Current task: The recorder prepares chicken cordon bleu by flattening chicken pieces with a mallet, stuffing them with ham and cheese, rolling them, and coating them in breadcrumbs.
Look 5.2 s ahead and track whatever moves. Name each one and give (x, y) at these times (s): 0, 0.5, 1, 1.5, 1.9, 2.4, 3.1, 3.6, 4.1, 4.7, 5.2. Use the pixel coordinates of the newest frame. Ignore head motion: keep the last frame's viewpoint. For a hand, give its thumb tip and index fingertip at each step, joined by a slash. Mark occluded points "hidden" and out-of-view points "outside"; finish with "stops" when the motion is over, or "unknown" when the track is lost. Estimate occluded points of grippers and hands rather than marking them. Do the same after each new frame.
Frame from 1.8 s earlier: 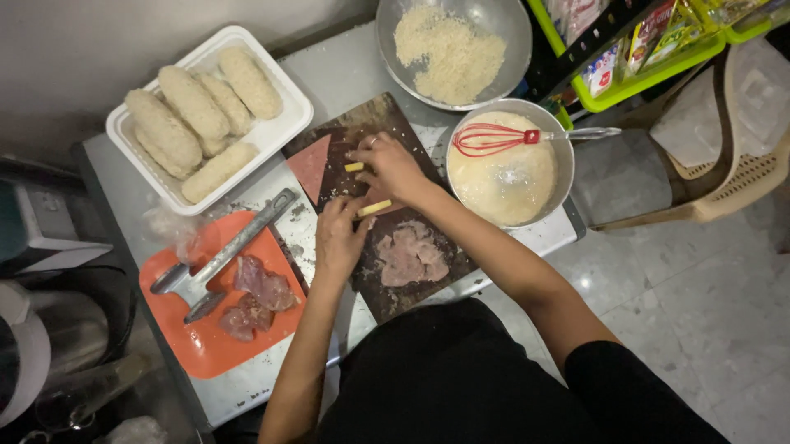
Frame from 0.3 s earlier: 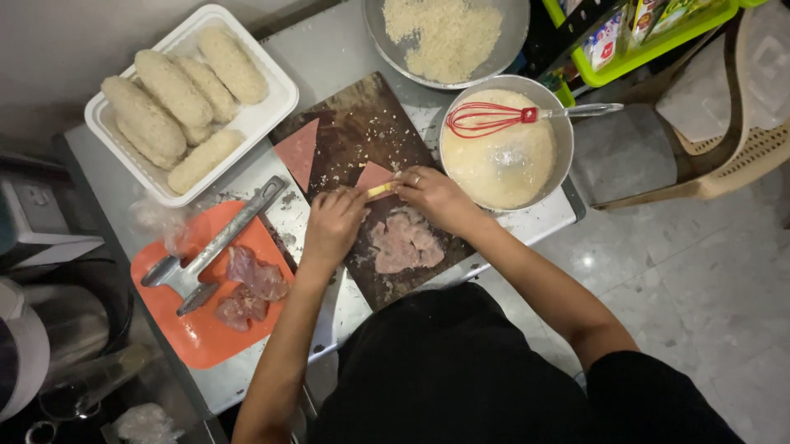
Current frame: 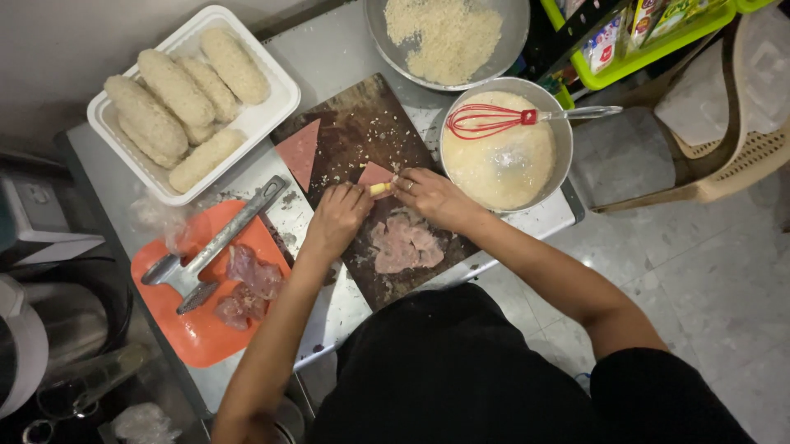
left hand: (367, 207)/(367, 189) (369, 201)/(370, 187) (372, 203)/(373, 188) (372, 201)/(372, 187) (373, 204)/(376, 186) (372, 207)/(372, 193) (372, 200)/(380, 184) (373, 187)/(381, 176) (362, 184)/(372, 172) (366, 189)/(367, 178) (359, 181)/(360, 174)
right hand: (411, 204)/(394, 187) (399, 200)/(394, 188) (399, 202)/(392, 192) (396, 195)/(391, 186) (398, 192)/(391, 186) (407, 206)/(395, 192) (396, 190)/(387, 183) (390, 184)/(391, 176) (392, 172)/(386, 169) (392, 189)/(387, 179) (392, 182)/(380, 169)

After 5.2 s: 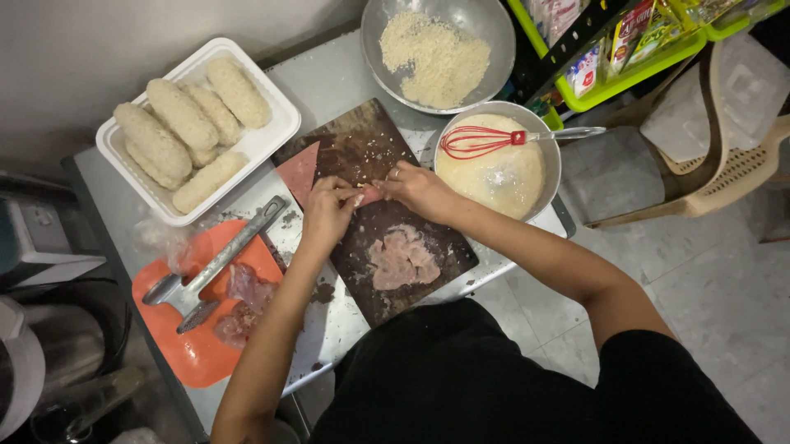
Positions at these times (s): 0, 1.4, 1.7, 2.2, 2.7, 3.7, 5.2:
triangular ham slice: (370, 194) (368, 194) (367, 194) (399, 251) (405, 271) (410, 275) (418, 269)
left hand: (358, 198)/(358, 191) (364, 208)/(361, 195) (364, 203)/(359, 196) (391, 264)/(389, 247) (394, 286)/(401, 270) (406, 298)/(401, 276) (401, 283)/(397, 276)
right hand: (390, 198)/(378, 185) (385, 201)/(376, 191) (378, 201)/(373, 194) (418, 259)/(399, 245) (430, 284)/(416, 271) (426, 294)/(419, 273) (461, 241)/(445, 238)

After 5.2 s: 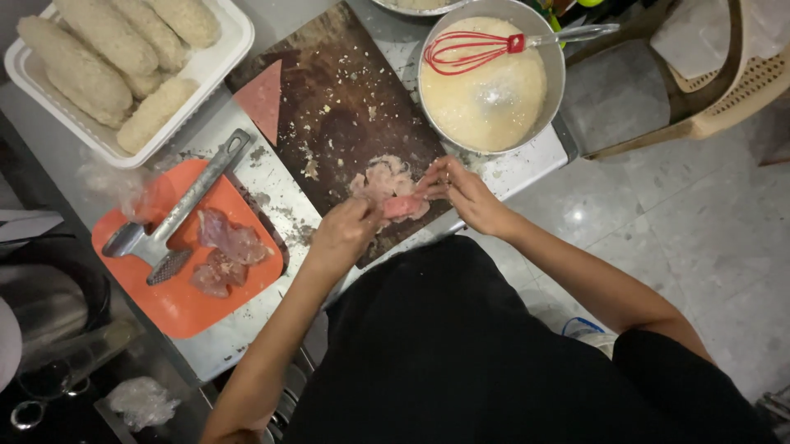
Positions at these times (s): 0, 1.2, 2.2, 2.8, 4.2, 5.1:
left hand: (383, 224)/(379, 216) (373, 224)/(395, 206) (371, 238)/(379, 216) (371, 237)/(378, 210) (375, 226)/(380, 210) (378, 210)/(392, 194)
right hand: (447, 175)/(430, 173) (428, 228)/(403, 212) (409, 241)/(401, 215) (415, 226)/(399, 212) (388, 202)/(390, 201) (417, 213)/(416, 203)

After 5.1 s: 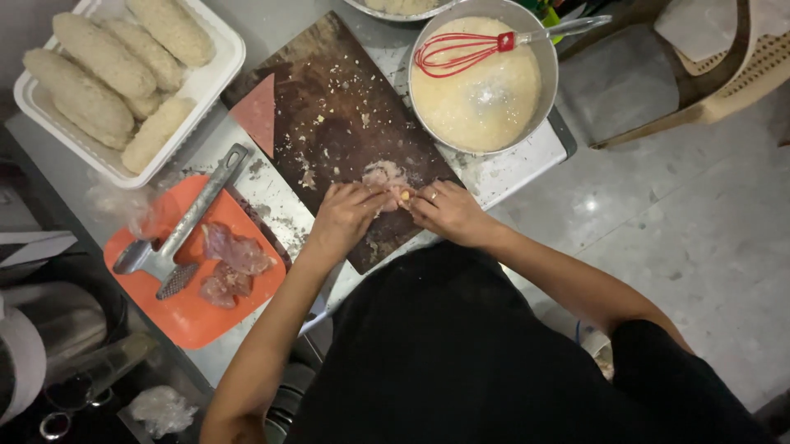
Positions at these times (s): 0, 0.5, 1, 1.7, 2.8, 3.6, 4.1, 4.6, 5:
left hand: (377, 212)/(390, 195) (375, 210)/(385, 195) (376, 204)/(376, 190) (362, 221)/(368, 196) (365, 218)/(364, 189) (380, 210)/(378, 180) (376, 202)/(381, 181) stops
right hand: (416, 214)/(414, 204) (411, 195)/(412, 188) (410, 215)/(385, 199) (397, 215)/(379, 201) (384, 212)/(379, 197) (403, 204)/(397, 182) (404, 203)/(388, 191) (410, 195)/(394, 186) (418, 206)/(397, 197)

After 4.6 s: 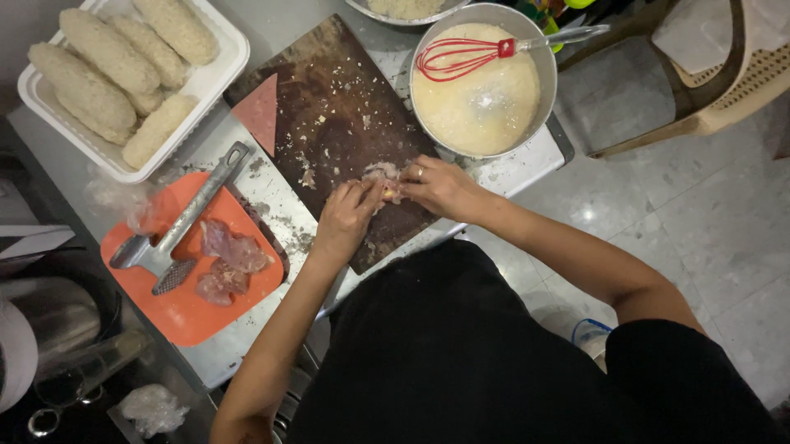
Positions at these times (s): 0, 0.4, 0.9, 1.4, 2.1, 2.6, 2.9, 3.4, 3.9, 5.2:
flattened chicken piece: (384, 181) (387, 182) (385, 183) (382, 181) (383, 183) (380, 180) (380, 180) (376, 184) (372, 180) (361, 181)
left hand: (375, 206)/(383, 182) (377, 206)/(385, 182) (374, 207)/(384, 184) (373, 205)/(382, 184) (385, 208)/(382, 179) (380, 206)/(381, 183) (382, 219)/(371, 174) (359, 209)/(360, 191) (376, 213)/(366, 182) (361, 190)/(361, 173)
right hand: (409, 197)/(393, 188) (417, 209)/(396, 200) (415, 217)/(398, 207) (393, 208)/(391, 199) (394, 195)/(396, 187) (410, 213)/(386, 198) (399, 214)/(388, 198) (403, 207)/(377, 196) (393, 199)/(375, 189) (374, 196)/(363, 166)

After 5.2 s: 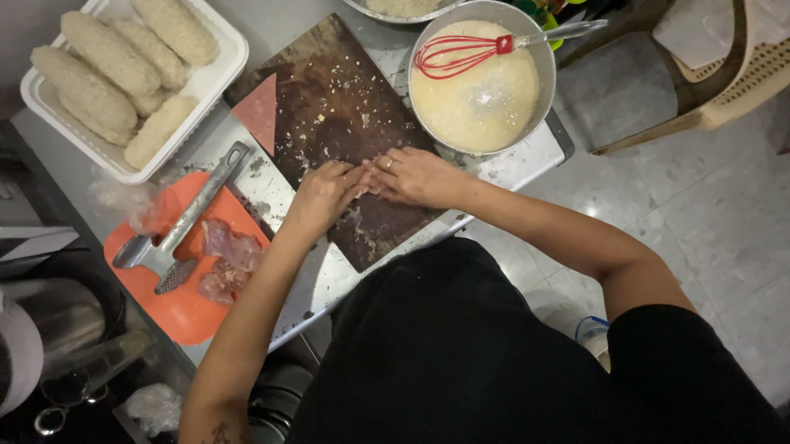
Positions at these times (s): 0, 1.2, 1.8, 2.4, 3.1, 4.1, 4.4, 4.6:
long cheese stick: hidden hidden hidden hidden (309, 164) (326, 150) (312, 160) (307, 166)
triangular ham slice: hidden (341, 181) (342, 180) (342, 180) (314, 162) (341, 147) (329, 152) (323, 158)
flattened chicken piece: (365, 178) (360, 180) (360, 178) (359, 181) (336, 177) (372, 198) (363, 201) (360, 203)
left hand: (366, 187)/(365, 170) (311, 177)/(296, 151) (349, 192)/(349, 170) (317, 184)/(313, 159) (330, 185)/(338, 166) (355, 201)/(383, 161) (348, 208)/(373, 159) (354, 220)/(362, 159)
right hand: (378, 193)/(367, 164) (381, 189)/(363, 174) (378, 190)/(362, 171) (372, 186)/(360, 167) (350, 185)/(341, 165) (430, 209)/(429, 168) (394, 262)/(408, 237) (396, 254)/(403, 225)

